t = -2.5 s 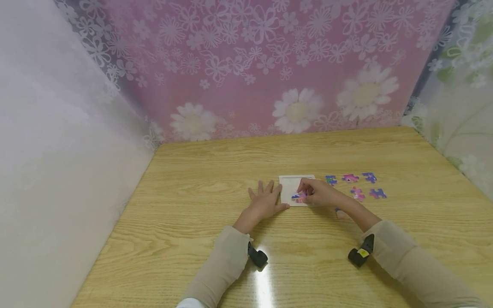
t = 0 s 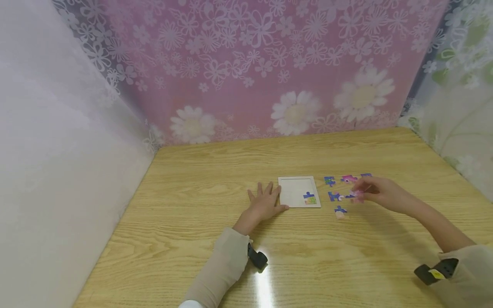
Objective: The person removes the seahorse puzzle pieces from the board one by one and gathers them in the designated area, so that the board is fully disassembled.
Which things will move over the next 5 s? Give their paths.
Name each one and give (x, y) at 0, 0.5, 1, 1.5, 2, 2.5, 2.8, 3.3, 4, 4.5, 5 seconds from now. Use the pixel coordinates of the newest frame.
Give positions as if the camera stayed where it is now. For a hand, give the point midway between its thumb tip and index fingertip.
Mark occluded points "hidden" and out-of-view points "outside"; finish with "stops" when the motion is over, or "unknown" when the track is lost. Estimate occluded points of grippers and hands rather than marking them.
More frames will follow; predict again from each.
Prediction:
pink and blue puzzle piece: (356, 197) (365, 206) (367, 213) (367, 213) (366, 213) (365, 214) (365, 213) (366, 209) stops
right hand: (359, 194) (370, 202) (373, 208) (370, 209) (368, 209) (366, 210) (367, 209) (369, 202) (339, 185) (321, 186) (317, 190)

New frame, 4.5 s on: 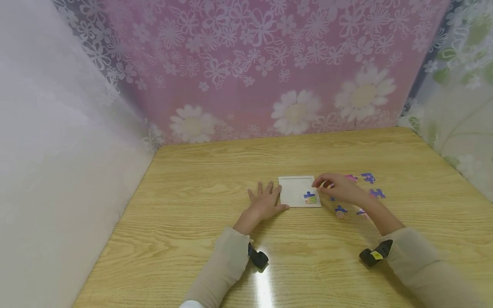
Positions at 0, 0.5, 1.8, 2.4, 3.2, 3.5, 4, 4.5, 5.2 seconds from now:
blue and yellow-green puzzle piece: (310, 198) (310, 198) (310, 197) (311, 197) (319, 194) (330, 194) (346, 197) (363, 199) (380, 201)
right hand: (321, 188) (317, 192) (315, 194) (315, 192) (324, 189) (333, 189) (350, 191) (366, 192) (385, 195)

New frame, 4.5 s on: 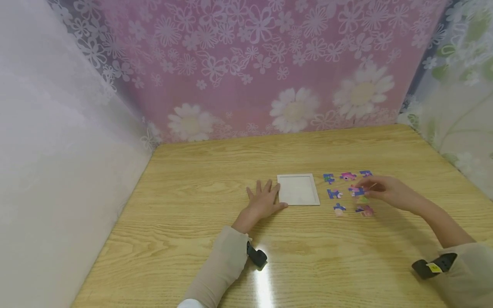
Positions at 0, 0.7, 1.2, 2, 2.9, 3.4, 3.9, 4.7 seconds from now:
blue and yellow-green puzzle piece: (361, 197) (379, 199) (387, 206) stops
right hand: (364, 189) (383, 193) (390, 198) stops

